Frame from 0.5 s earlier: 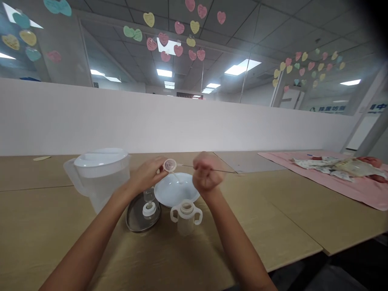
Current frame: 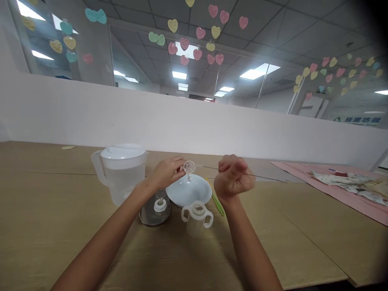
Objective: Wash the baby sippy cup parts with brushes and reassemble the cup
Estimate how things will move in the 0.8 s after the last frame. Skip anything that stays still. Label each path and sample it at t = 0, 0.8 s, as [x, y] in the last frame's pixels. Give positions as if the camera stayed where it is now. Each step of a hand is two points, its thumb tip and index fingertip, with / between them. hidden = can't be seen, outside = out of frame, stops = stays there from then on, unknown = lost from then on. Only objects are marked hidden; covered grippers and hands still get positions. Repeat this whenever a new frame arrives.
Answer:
thin wire straw brush: [241, 174] [211, 168]
right hand: [232, 165]/[215, 173] [204, 164]/[200, 174]

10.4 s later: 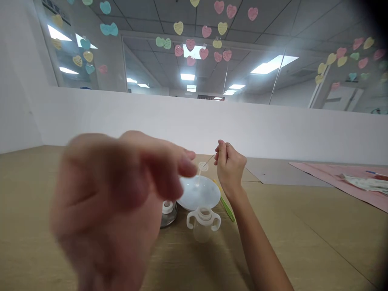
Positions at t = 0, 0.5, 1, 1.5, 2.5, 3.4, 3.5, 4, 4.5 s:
thin wire straw brush: [211, 158] [209, 156] [212, 156] [209, 157] hidden [284, 142] [253, 150] [209, 184] [198, 194]
right hand: [222, 142]/[216, 153] [220, 143]/[215, 154] [222, 142]/[215, 152] [221, 144]/[214, 155] [195, 155]/[196, 158] [324, 138]/[308, 139] [268, 141]/[264, 145] [219, 172]/[221, 173] [212, 168]/[209, 168]

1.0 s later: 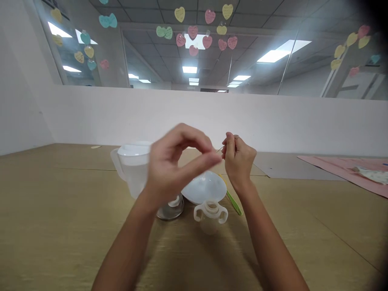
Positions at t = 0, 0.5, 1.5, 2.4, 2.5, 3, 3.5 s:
thin wire straw brush: [220, 150] [217, 151] hidden [300, 133] [263, 143] [215, 179] [204, 189]
clear nipple with weighted straw: [207, 159] [207, 159] hidden [209, 163] [207, 168] stops
left hand: [214, 155]/[210, 150] [208, 161]/[208, 160] [206, 155]/[206, 153] [207, 167]/[210, 168] [206, 172]/[207, 175] [198, 195]/[200, 196] [203, 172]/[206, 174]
right hand: [229, 136]/[222, 146] [228, 138]/[221, 149] [202, 150]/[202, 153] [345, 128]/[325, 129] [279, 133]/[274, 138] [225, 167]/[227, 168] [218, 162]/[215, 163]

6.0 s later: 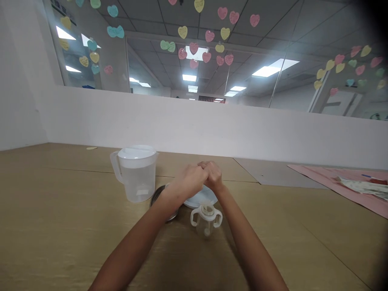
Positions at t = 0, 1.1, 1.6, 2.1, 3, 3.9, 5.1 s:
clear dome cap: [170, 191] [170, 191] [170, 191] [170, 191] [170, 191] [170, 191] [201, 197]
two-handled sippy cup body: [206, 220] [201, 218] [201, 220] [199, 220] [200, 221] [198, 219] [198, 214]
left hand: [197, 178]/[202, 178] [205, 223]/[194, 195] [203, 223]/[196, 193] [200, 219]/[195, 202] [202, 223]/[197, 200] [200, 223]/[195, 201] [197, 207]/[199, 192]
right hand: [197, 171]/[195, 167] [199, 203]/[199, 201] [206, 202]/[197, 197] [204, 220]/[198, 213] [204, 207]/[198, 197] [195, 207]/[198, 204] [196, 209]/[203, 188]

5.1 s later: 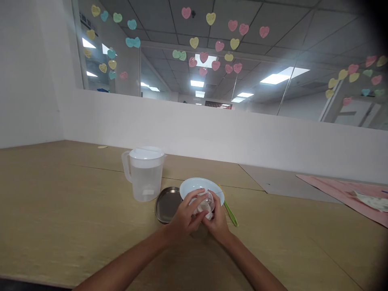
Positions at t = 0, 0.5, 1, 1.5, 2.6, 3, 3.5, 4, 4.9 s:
left hand: [202, 210]/[205, 195] [203, 214]/[203, 196] [202, 215]/[202, 198] [204, 218]/[202, 198] [205, 214]/[202, 199] [204, 213]/[202, 198] [205, 222]/[201, 196] [207, 225]/[200, 194] [209, 224]/[205, 203]
right hand: [201, 212]/[208, 192] [200, 215]/[206, 194] [200, 215]/[205, 194] [201, 217]/[206, 194] [200, 216]/[204, 195] [198, 215]/[204, 196] [206, 219]/[206, 196] [209, 209]/[212, 194] [215, 196]/[208, 203]

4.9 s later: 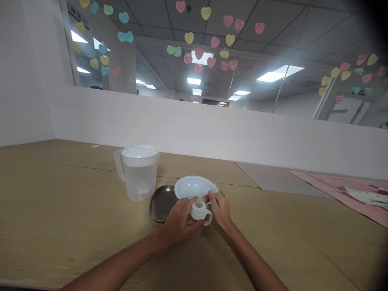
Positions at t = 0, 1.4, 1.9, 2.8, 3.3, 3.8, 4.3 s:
clear nipple with weighted straw: [199, 202] [199, 202] [199, 197] [227, 178] [222, 180] [211, 185] [210, 189]
white screw collar ring: [199, 209] [198, 210] [199, 202] [223, 180] [219, 182] [210, 187] [210, 191]
left hand: [203, 221]/[199, 201] [201, 223]/[194, 191] [202, 223]/[196, 190] [201, 221]/[196, 193] [201, 221]/[196, 194] [204, 209]/[200, 183] [212, 181]/[210, 186]
right hand: [209, 194]/[203, 200] [212, 189]/[207, 187] [208, 204]/[200, 192] [224, 183]/[224, 180] [220, 186]/[223, 180] [209, 193]/[213, 182] [211, 197]/[214, 184]

